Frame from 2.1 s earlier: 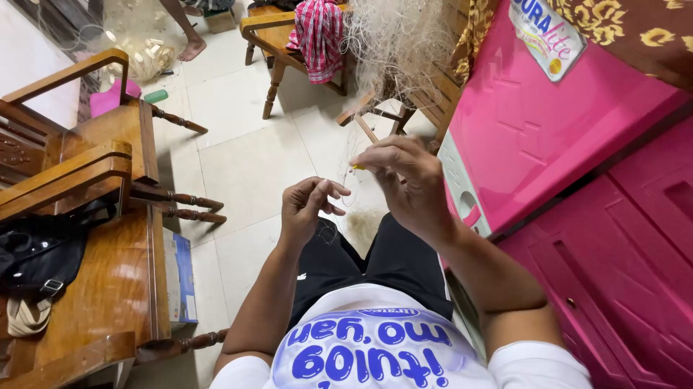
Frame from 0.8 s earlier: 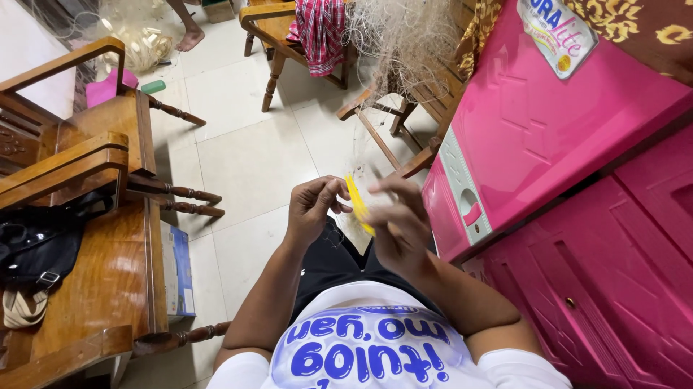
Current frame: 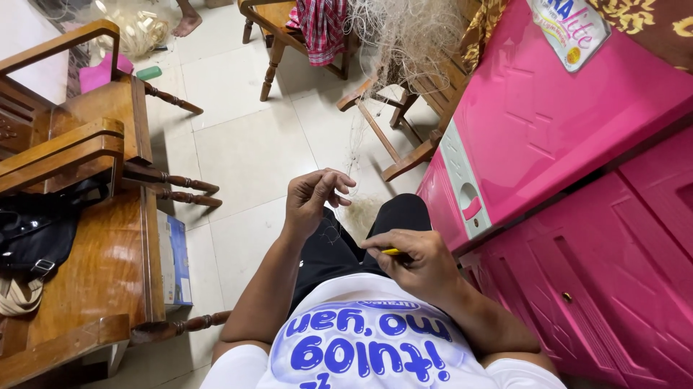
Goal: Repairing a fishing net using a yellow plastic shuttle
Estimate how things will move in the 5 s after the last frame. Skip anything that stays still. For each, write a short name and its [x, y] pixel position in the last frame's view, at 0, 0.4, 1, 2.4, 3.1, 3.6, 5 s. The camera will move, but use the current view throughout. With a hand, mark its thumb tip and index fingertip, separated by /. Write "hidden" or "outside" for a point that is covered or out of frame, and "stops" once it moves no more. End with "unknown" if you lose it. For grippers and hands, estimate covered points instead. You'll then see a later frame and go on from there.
yellow plastic net shuttle: [391, 252] [381, 257] [341, 261] [350, 195] [371, 157] [516, 81] [377, 171]
translucent nylon fishing net: [405, 37] [407, 38] [404, 38] [397, 37] [396, 36] [392, 36] [392, 11]
left hand: [332, 172]/[344, 191] [330, 183]/[340, 194] [305, 197]/[328, 206] [320, 186]/[327, 192] [313, 182]/[317, 178] [307, 183]/[317, 180] [295, 163]/[347, 158]
right hand: [371, 248]/[363, 246] [354, 253]/[345, 253] [324, 266]/[307, 235] [345, 194]/[353, 182] [384, 153]/[389, 148] [567, 55]/[590, 32] [357, 156]/[364, 154]

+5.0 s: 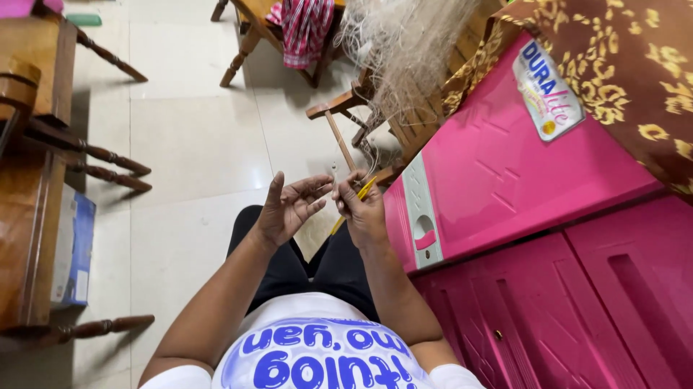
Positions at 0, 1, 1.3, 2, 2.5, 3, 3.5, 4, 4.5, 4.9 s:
yellow plastic net shuttle: [357, 199] [363, 204] [364, 203] [368, 203] [376, 204] [372, 204] [393, 204] [349, 193] [366, 182] [362, 181]
translucent nylon fishing net: [406, 56] [403, 67] [404, 63] [406, 62] [405, 72] [406, 56] [404, 53] [404, 61] [412, 41] [414, 39]
left hand: [276, 172]/[327, 178] [321, 180]/[325, 171] [312, 178]/[314, 179] [301, 174]/[313, 157] [299, 180]/[305, 172] [285, 179]/[289, 156] [290, 199]/[299, 177] [309, 245]/[325, 235] [274, 202]/[288, 192] [292, 183]/[307, 174]
right hand: [341, 180]/[348, 179] [350, 184]/[357, 184] [351, 184]/[358, 183] [358, 182]/[365, 182] [370, 181]/[376, 182] [369, 180]/[374, 179] [385, 183]/[408, 170] [329, 195]/[317, 180] [331, 168]/[330, 173] [343, 156]/[342, 161]

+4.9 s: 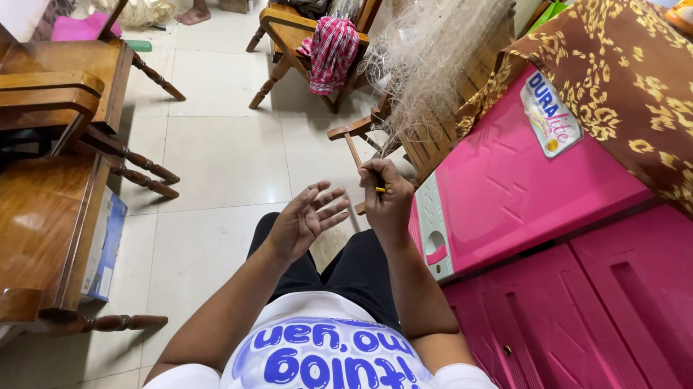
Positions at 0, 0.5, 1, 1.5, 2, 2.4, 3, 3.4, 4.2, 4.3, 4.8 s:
yellow plastic net shuttle: [380, 190] [385, 196] [388, 196] [419, 178] [451, 186] [417, 174] [350, 132] [342, 141] [345, 145] [346, 144] [329, 173]
left hand: [313, 192]/[327, 185] [360, 203]/[355, 162] [346, 181]/[352, 194] [315, 172]/[319, 181] [299, 170]/[303, 180] [296, 174]/[300, 184] [309, 190]/[309, 197] [308, 190]/[311, 195] [329, 196]/[323, 186] [329, 191]/[324, 189] [298, 178]/[310, 180]
right hand: [363, 167]/[362, 172] [366, 173]/[363, 178] [369, 171]/[365, 175] [403, 176]/[403, 153] [442, 181]/[423, 157] [419, 181]/[405, 149] [335, 154]/[327, 164] [327, 179]/[321, 171] [328, 179]/[331, 176] [328, 178]/[333, 177] [319, 195]/[323, 191]

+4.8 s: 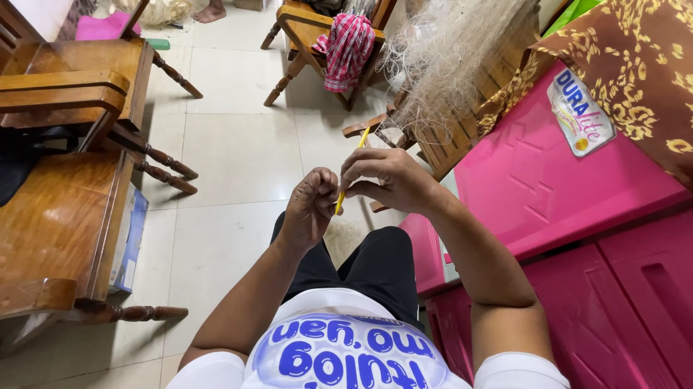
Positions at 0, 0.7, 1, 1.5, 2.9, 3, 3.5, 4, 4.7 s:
yellow plastic net shuttle: [352, 170] [342, 175] [371, 152] [407, 106] [460, 119] [462, 117] [462, 107] [455, 123] [447, 125]
translucent nylon fishing net: [447, 63] [450, 64] [449, 52] [446, 39] [438, 63] [438, 63] [440, 55] [445, 58] [449, 62]
left hand: [318, 175]/[330, 177] [323, 185]/[332, 188] [310, 182]/[315, 189] [313, 195]/[307, 195] [311, 181]/[306, 180] [308, 185]/[303, 171] [334, 196]/[341, 178] [319, 194]/[323, 191] [330, 193]/[328, 190]
right hand: [342, 192]/[346, 188] [332, 195]/[330, 199] [382, 149]/[368, 149] [419, 94]/[434, 82] [488, 108]/[487, 96] [490, 105]/[491, 94] [486, 94]/[492, 83] [478, 113]/[473, 101] [467, 115]/[463, 105]

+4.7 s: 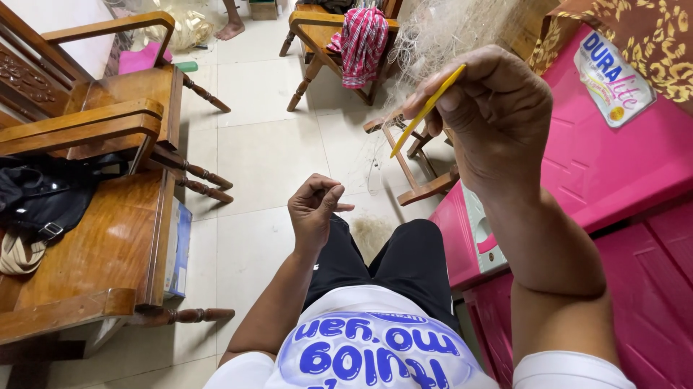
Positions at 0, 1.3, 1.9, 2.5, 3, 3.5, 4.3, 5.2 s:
yellow plastic net shuttle: [427, 109] [363, 187] [361, 199] [302, 295] [364, 272] [429, 233] [388, 244] [372, 206]
translucent nylon fishing net: [446, 41] [442, 60] [447, 62] [442, 68] [439, 70] [441, 71] [442, 79] [438, 77]
left hand: [340, 190]/[338, 186] [351, 189]/[354, 188] [361, 193]/[362, 193] [350, 194]/[347, 193] [343, 197]/[348, 192] [351, 185]/[353, 188] [365, 200]/[363, 201] [353, 196]/[359, 198]
right hand: [443, 96]/[443, 86] [367, 185]/[363, 186] [357, 202]/[357, 198] [301, 292]/[293, 298] [365, 264]/[358, 269] [417, 218]/[411, 205] [373, 250]/[354, 229] [371, 204]/[372, 200]

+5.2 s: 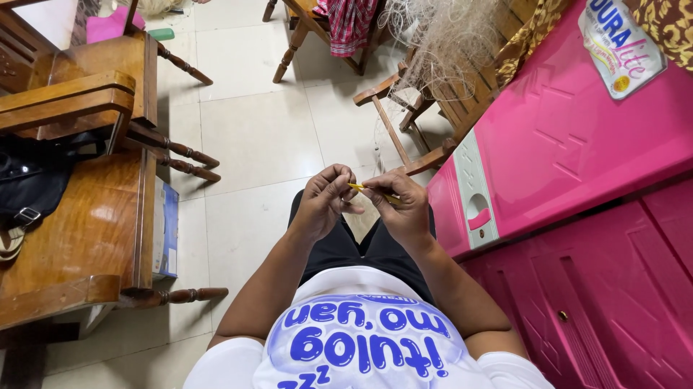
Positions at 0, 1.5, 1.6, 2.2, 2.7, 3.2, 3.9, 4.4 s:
yellow plastic net shuttle: [365, 189] [531, 201] [520, 213] [397, 179] [374, 180] [356, 184] [402, 195] [403, 233]
left hand: [345, 177]/[350, 179] [353, 183]/[354, 180] [363, 190]/[362, 176] [353, 167]/[363, 184] [348, 169]/[363, 186] [357, 176]/[364, 194] [350, 169]/[359, 187] [369, 183]/[367, 187]
right hand: [364, 187]/[364, 183] [548, 207]/[564, 199] [535, 223]/[543, 214] [396, 176]/[396, 175] [376, 178]/[375, 176] [364, 183]/[363, 178] [406, 202]/[402, 193] [378, 236]/[375, 235]

